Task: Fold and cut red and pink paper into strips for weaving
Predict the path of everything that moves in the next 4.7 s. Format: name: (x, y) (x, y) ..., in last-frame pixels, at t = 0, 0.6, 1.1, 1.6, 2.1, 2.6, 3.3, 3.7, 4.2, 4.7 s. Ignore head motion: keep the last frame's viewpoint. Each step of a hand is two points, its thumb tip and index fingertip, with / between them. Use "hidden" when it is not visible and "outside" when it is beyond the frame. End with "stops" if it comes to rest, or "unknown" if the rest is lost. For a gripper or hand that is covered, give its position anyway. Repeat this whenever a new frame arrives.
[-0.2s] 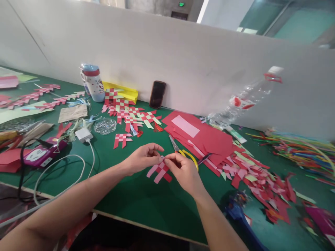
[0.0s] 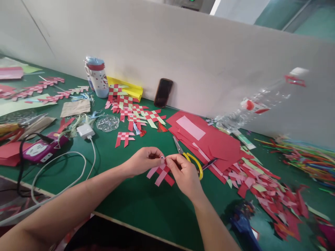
red and pink woven paper fish: (162, 171) (161, 164) (158, 157) (150, 143) (144, 139) (147, 142) (149, 146) (150, 149) (158, 155) (163, 162)
left hand: (167, 161)/(163, 162) (164, 154)/(161, 157) (160, 149)/(156, 149) (151, 141)/(149, 136) (148, 136)/(146, 133) (149, 139)/(147, 135) (151, 144)/(150, 138) (152, 146)/(151, 139) (161, 154)/(158, 146) (166, 160)/(164, 154)
right hand: (168, 159)/(166, 162) (214, 157)/(205, 170) (194, 157)/(196, 154) (211, 156)/(203, 158) (151, 176)/(157, 161) (193, 210)/(193, 193) (184, 225)/(197, 201) outside (203, 232)/(213, 210) (168, 155)/(168, 158)

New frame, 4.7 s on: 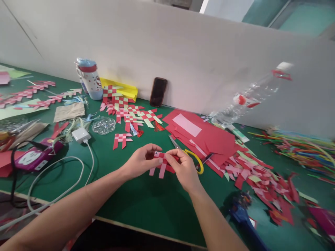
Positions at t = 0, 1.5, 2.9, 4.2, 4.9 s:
red and pink woven paper fish: (162, 161) (161, 165) (141, 142) (143, 147) (139, 140)
scissors with red and yellow handles: (185, 153) (185, 153) (174, 166) (172, 168) (176, 163)
left hand: (164, 159)/(162, 152) (161, 164)/(157, 164) (148, 136)/(144, 128) (150, 140)/(147, 131) (144, 131)/(141, 125)
right hand: (166, 153)/(166, 156) (194, 147)/(191, 155) (167, 171)/(168, 152) (164, 167)/(164, 154) (168, 167)/(169, 152)

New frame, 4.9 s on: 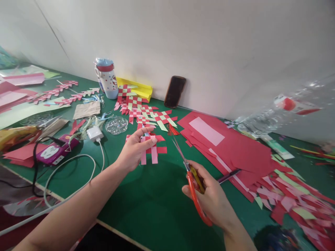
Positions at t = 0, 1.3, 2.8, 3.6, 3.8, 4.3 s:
scissors with red and yellow handles: (192, 177) (188, 183) (194, 178) (187, 181) (187, 181) (191, 178)
left hand: (157, 137)/(153, 129) (158, 150)/(152, 124) (156, 147)/(155, 130) (154, 136)/(148, 130) (155, 138)/(150, 135) (154, 135)/(153, 135)
right hand: (182, 183)/(184, 163) (177, 191)/(178, 169) (186, 183)/(187, 165) (177, 190)/(179, 168) (178, 189)/(180, 168) (181, 184)/(183, 166)

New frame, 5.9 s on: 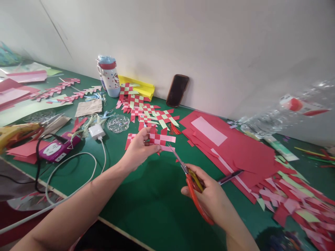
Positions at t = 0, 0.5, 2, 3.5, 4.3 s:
left hand: (163, 146)/(158, 132) (161, 143)/(158, 132) (162, 141)/(159, 143) (161, 141)/(159, 143) (164, 144)/(160, 148)

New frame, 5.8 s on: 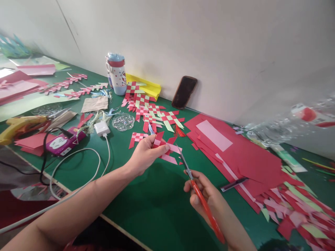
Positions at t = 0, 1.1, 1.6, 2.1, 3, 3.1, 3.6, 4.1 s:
red and pink woven paper fish: (163, 146) (163, 146) (168, 160) (158, 179) stops
scissors with red and yellow handles: (194, 185) (194, 183) (203, 176) (204, 175) (209, 176) (210, 177) (205, 180) (201, 181)
left hand: (170, 145)/(164, 148) (170, 145)/(163, 149) (168, 163)/(169, 160) (161, 158)/(169, 153) (157, 232)/(169, 192) (149, 238)/(162, 196) (125, 190)/(133, 175) (126, 185)/(134, 176)
right hand: (187, 187)/(184, 173) (182, 188)/(183, 173) (198, 177)/(206, 164) (202, 180)/(205, 166) (206, 181)/(211, 168) (206, 182)/(210, 170) (203, 176)/(204, 173) (168, 156)/(174, 146)

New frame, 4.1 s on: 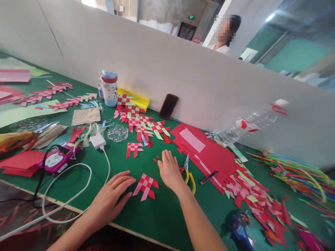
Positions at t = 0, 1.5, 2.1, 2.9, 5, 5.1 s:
left hand: (130, 191)/(136, 181) (131, 190)/(137, 185) (132, 202)/(136, 192) (133, 195)/(138, 187) (156, 240)/(162, 206) (158, 242)/(165, 207)
right hand: (161, 160)/(165, 151) (151, 158)/(154, 156) (191, 168)/(193, 164) (207, 184)/(203, 179) unknown

